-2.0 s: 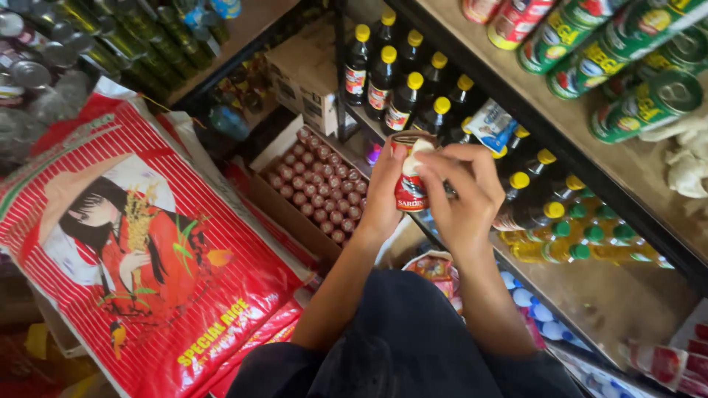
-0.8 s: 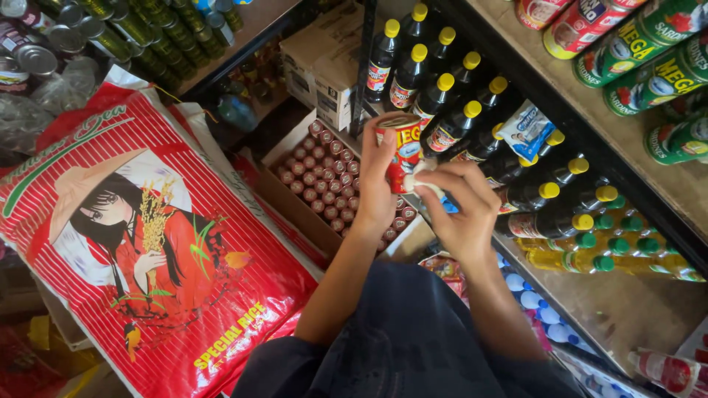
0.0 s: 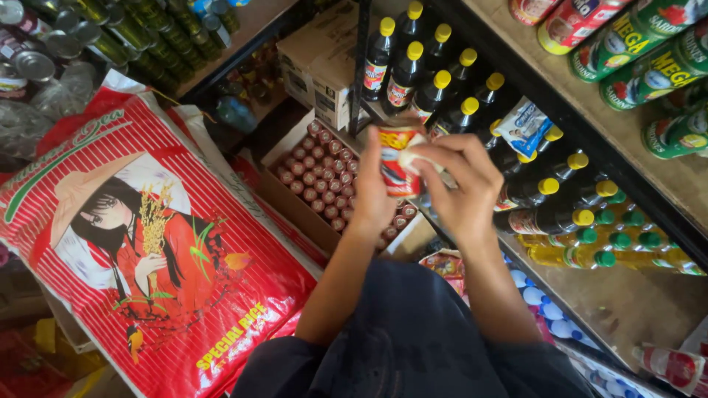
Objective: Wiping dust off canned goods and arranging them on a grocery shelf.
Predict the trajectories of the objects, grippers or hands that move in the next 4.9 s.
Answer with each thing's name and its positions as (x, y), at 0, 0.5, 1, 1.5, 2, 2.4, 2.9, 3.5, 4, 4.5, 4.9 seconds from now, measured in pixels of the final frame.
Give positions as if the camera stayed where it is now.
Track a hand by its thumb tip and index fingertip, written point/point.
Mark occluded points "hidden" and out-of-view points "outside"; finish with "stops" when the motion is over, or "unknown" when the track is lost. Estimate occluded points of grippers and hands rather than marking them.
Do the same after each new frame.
red Mega sardines can: (399, 158) (415, 165) (410, 163) (410, 159) (417, 168) (418, 170) (415, 171) (402, 160) (411, 171) (403, 163) (410, 163)
small white wipe: (412, 156) (417, 156) (413, 160) (421, 153) (412, 165) (414, 163) (428, 156) (400, 198) (423, 165) (416, 156) (405, 159)
left hand: (373, 126)/(407, 120) (396, 129)/(425, 123) (390, 126)/(423, 128) (391, 126)/(422, 129) (400, 130)/(427, 136) (403, 136)/(425, 131) (395, 134)/(424, 139) (382, 137)/(392, 125) (398, 141)/(413, 129) (381, 134)/(407, 132) (387, 136)/(414, 121)
right hand: (413, 156)/(416, 153) (418, 159)/(418, 155) (420, 159)/(414, 168) (435, 150)/(425, 154) (421, 167)/(412, 162) (425, 166)/(417, 166) (430, 155)/(426, 151) (403, 204)/(394, 206) (416, 163)/(419, 157) (414, 154)/(412, 149) (411, 162)/(406, 162)

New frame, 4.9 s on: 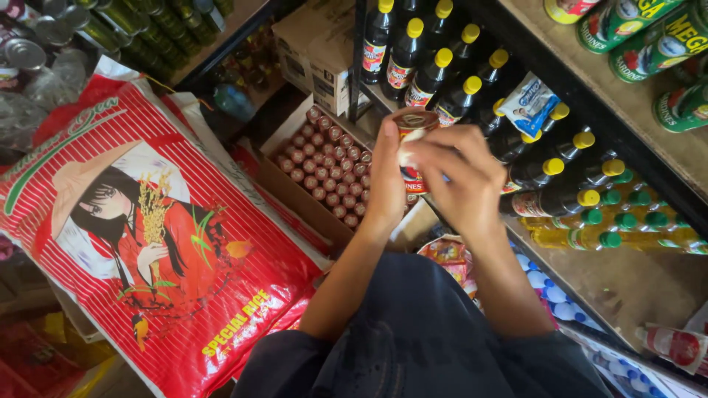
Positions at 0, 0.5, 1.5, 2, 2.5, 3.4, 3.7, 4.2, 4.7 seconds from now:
red Mega sardines can: (414, 153) (396, 133) (417, 143) (423, 153) (422, 153) (418, 147) (425, 154) (426, 154) (413, 149)
small white wipe: (409, 148) (397, 171) (419, 135) (438, 129) (437, 127) (427, 146) (443, 119) (441, 122) (425, 138)
left hand: (390, 124)/(419, 109) (360, 106)/(404, 105) (394, 114)/(418, 99) (409, 118)/(432, 107) (411, 122)/(426, 115) (412, 114)/(430, 105) (415, 120)/(429, 110) (416, 118)/(434, 101) (396, 116)/(421, 100)
right hand: (416, 151)/(410, 152) (397, 174)/(395, 175) (429, 139)/(426, 134) (434, 133)/(439, 122) (430, 131)/(434, 121) (422, 151)/(424, 142) (435, 121)/(442, 108) (434, 130)/(439, 119) (425, 143)/(427, 137)

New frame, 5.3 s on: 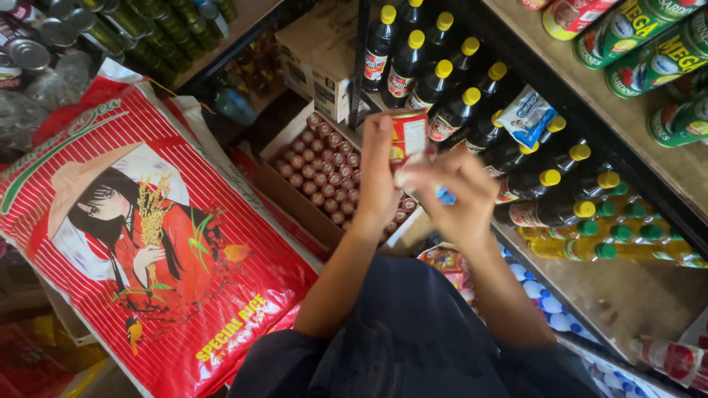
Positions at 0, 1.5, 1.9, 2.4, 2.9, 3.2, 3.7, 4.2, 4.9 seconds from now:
red Mega sardines can: (406, 145) (400, 142) (403, 143) (421, 160) (419, 164) (405, 152) (414, 152) (424, 159) (399, 144)
small white wipe: (408, 170) (417, 168) (431, 174) (435, 145) (429, 136) (413, 168) (420, 140) (431, 123) (401, 176)
left hand: (386, 121)/(408, 118) (384, 122)/(385, 108) (381, 122)/(391, 109) (400, 133)/(414, 122) (403, 134)/(411, 124) (373, 124)/(393, 121) (396, 124)/(405, 115) (409, 130)/(421, 122) (370, 115)/(406, 116)
right hand: (408, 175)/(408, 170) (414, 175)/(409, 173) (424, 178)/(424, 172) (428, 146)/(430, 140) (420, 138)/(419, 132) (418, 162)/(418, 171) (431, 139)/(425, 142) (433, 122)/(431, 116) (405, 178)/(399, 175)

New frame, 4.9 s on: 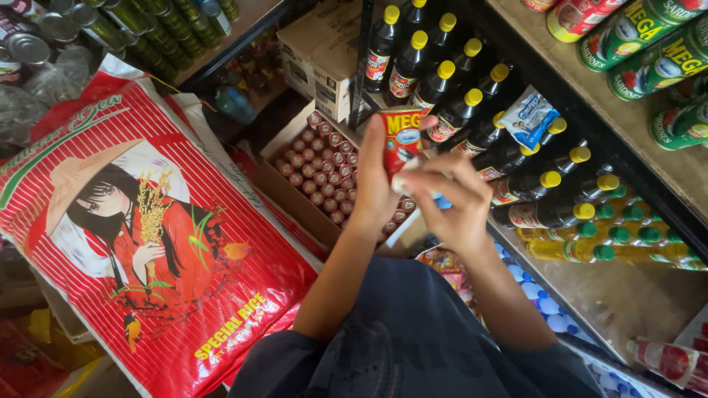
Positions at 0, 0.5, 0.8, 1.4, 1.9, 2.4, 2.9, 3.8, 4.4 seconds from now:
red Mega sardines can: (402, 146) (410, 152) (398, 147) (416, 156) (406, 155) (401, 143) (395, 149) (409, 149) (413, 154)
small white wipe: (404, 178) (418, 166) (416, 181) (416, 173) (425, 159) (411, 176) (425, 182) (425, 171) (435, 167)
left hand: (374, 116)/(409, 118) (385, 125)/(413, 121) (374, 121)/(407, 117) (394, 129)/(407, 122) (382, 126)/(417, 118) (375, 123)/(409, 118) (397, 130)/(399, 117) (416, 145)/(410, 122) (428, 146)/(415, 129)
right hand: (407, 179)/(402, 177) (420, 165)/(416, 156) (416, 184)/(412, 176) (423, 171)/(420, 168) (430, 164)/(427, 156) (411, 182)/(408, 176) (424, 184)/(422, 175) (417, 164)/(415, 162) (423, 164)/(420, 159)

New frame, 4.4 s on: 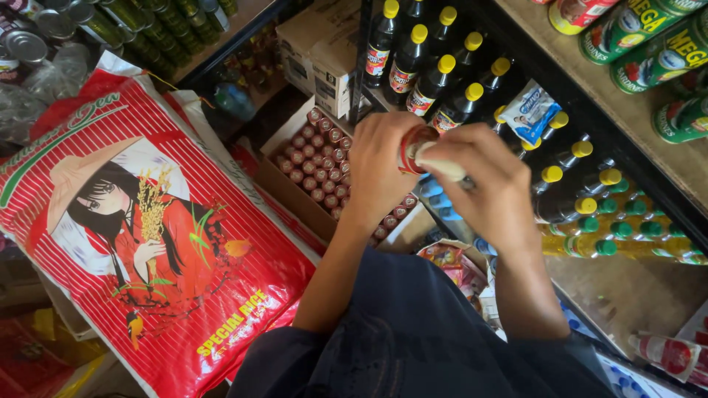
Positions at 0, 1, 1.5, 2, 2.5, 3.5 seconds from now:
red Mega sardines can: (417, 149) (413, 154) (422, 159) (418, 158) (417, 158) (423, 166)
left hand: (432, 142)/(420, 123) (438, 164)/(426, 128) (447, 165)/(430, 136) (441, 165)/(429, 134) (437, 164)/(429, 135) (451, 166)/(436, 141)
right hand: (428, 159)/(425, 155) (440, 149)/(435, 154) (431, 145)/(424, 149) (430, 151)/(422, 157) (424, 155)/(420, 157) (429, 160)/(428, 155)

